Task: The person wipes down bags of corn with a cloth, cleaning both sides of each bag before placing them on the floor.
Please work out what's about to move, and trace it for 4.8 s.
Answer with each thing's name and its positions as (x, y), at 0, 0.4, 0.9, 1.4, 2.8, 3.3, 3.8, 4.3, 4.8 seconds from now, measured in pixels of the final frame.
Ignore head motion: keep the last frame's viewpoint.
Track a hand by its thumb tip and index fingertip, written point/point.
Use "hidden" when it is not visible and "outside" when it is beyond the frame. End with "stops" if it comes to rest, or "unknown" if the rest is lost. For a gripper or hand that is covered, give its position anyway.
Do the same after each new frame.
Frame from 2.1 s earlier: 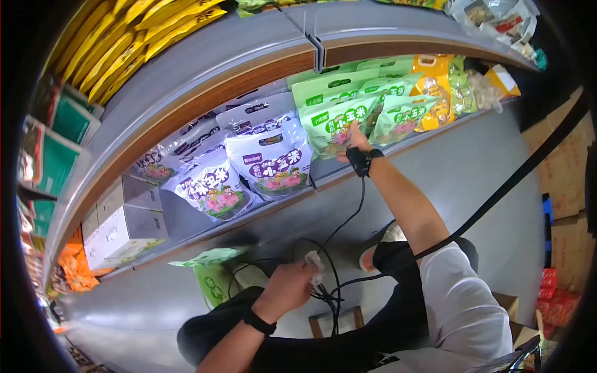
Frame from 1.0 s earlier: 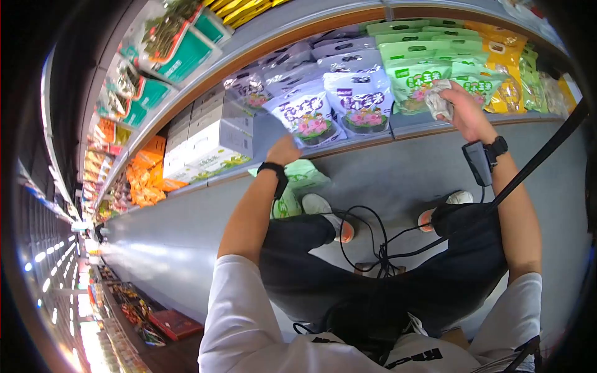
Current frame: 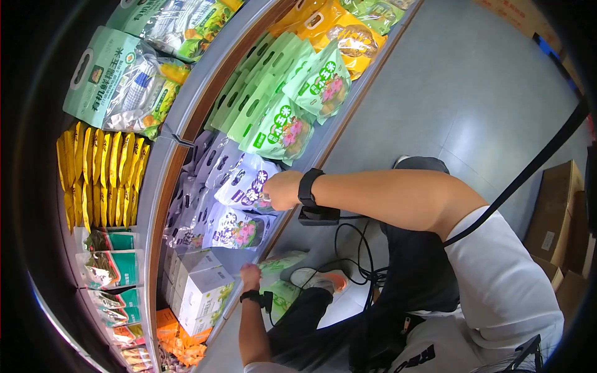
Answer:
crumpled white cloth: hidden hidden hidden hidden (334, 179) (319, 173) (300, 198) (324, 200) (350, 189)
light green corn bag: (279, 267) (299, 252) (293, 135) (299, 120) (290, 132) (297, 138) stops
left hand: (256, 266)/(257, 265) (270, 261)/(274, 256) (260, 140)/(264, 140) (274, 120)/(273, 121) (316, 152)/(320, 142) (318, 162)/(317, 159) (185, 264)/(189, 261) (252, 312)/(259, 313) (272, 306)/(272, 307)
right hand: (280, 201)/(271, 196) (311, 229)/(311, 224) (318, 199)/(316, 197) (321, 189)/(319, 189) (348, 182)/(344, 182) (332, 174)/(328, 176) (296, 196)/(297, 192) (322, 201)/(318, 196) (348, 189)/(342, 181)

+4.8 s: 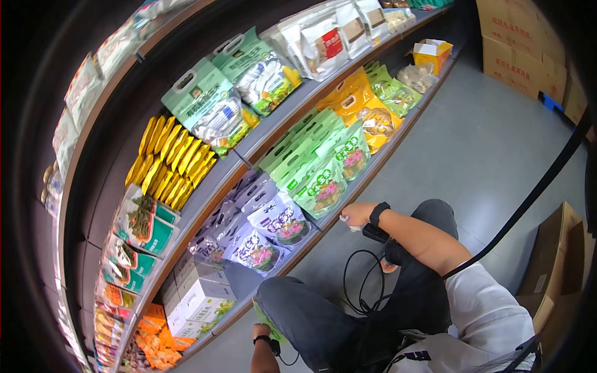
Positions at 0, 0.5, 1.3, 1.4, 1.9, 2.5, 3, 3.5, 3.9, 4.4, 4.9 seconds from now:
crumpled white cloth: (351, 224) (356, 227) (412, 182) (405, 188) hidden hidden hidden hidden (382, 145) (410, 155) (414, 166)
light green corn bag: (268, 323) (256, 274) (358, 165) (357, 163) (346, 167) (349, 147) (345, 150) stops
left hand: (265, 325)/(264, 327) (232, 277)/(228, 274) (339, 144)/(349, 138) (344, 137)/(353, 129) (358, 136)/(359, 131) (340, 142)/(341, 146) (335, 153)/(335, 158) (335, 154)/(334, 156) (334, 163)/(333, 166) (343, 162)/(334, 157) (379, 175)/(374, 168)
right hand: (349, 222)/(346, 219) (360, 226)/(357, 225) (413, 176)/(408, 180) (411, 176)/(404, 181) (367, 175)/(359, 185) (352, 149)/(358, 159) (350, 150)/(355, 156) (354, 159)/(359, 164) (383, 140)/(387, 138) (404, 150)/(406, 154) (413, 155)/(409, 159)

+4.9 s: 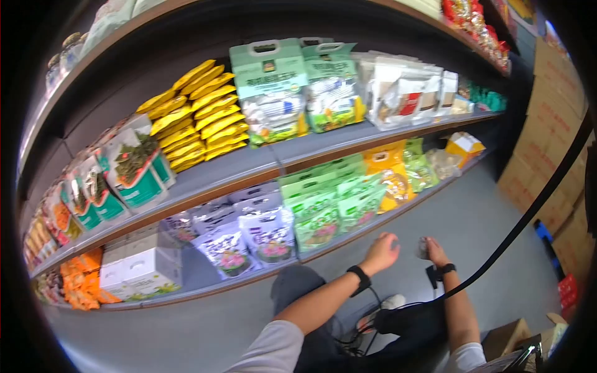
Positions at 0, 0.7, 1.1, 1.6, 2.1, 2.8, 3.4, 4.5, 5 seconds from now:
crumpled white cloth: (423, 248) (411, 235) (410, 237) (412, 239) (410, 241) (408, 243) (413, 244) (383, 241) hidden
teal corn bag with white handle: (271, 93) (271, 93) (269, 90) (265, 92) (266, 93) (275, 99) (278, 96) (299, 83) (308, 194)
left hand: (398, 245)/(395, 237) (355, 222)/(354, 210) (254, 95)/(238, 94) (249, 88)/(245, 95) (251, 91)/(251, 94) (252, 94)/(258, 93) (259, 83)/(255, 81) (294, 30)/(298, 33) (316, 101)/(323, 103)
right hand: (427, 238)/(420, 240) (409, 238)/(407, 231) (411, 241)/(408, 233) (413, 242)/(409, 236) (410, 244)/(407, 239) (408, 244)/(405, 240) (414, 245)/(411, 241) (386, 235)/(379, 233) (341, 261)/(318, 265)

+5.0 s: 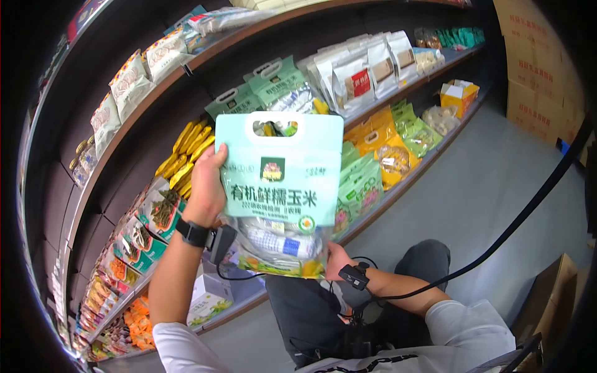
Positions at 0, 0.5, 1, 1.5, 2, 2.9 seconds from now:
teal corn bag with white handle: (278, 194) (295, 274) (271, 286) (284, 264) (288, 240) (270, 271)
left hand: (224, 145)/(234, 141) (240, 252)/(247, 250) (229, 274)/(241, 265) (262, 286)/(271, 277) (261, 294)/(261, 266) (250, 297)/(252, 289)
right hand: (321, 238)/(303, 246) (338, 254)/(324, 250) (334, 259)/(324, 260) (344, 254)/(328, 258) (355, 238)/(338, 242) (322, 254)/(313, 258)

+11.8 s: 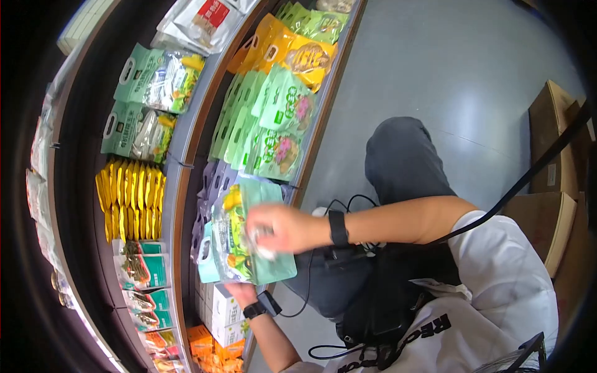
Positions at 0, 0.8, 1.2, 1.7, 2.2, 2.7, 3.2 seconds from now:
crumpled white cloth: (262, 242) (325, 194) (327, 203) (332, 186) (325, 168) (395, 96) (398, 42)
teal corn bag with white handle: (243, 233) (262, 179) (308, 145) (328, 150) (334, 151) stops
left hand: (222, 267)/(226, 255) (215, 172)/(224, 167) (281, 151)/(286, 150) (301, 158)/(303, 157) (301, 168)/(294, 162) (197, 90)/(193, 82) (59, 124)/(58, 120)
right hand: (264, 239)/(260, 233) (316, 191)/(317, 194) (322, 199)/(324, 203) (325, 185)/(329, 186) (320, 157)/(320, 156) (405, 85)/(392, 82) (409, 26)/(391, 24)

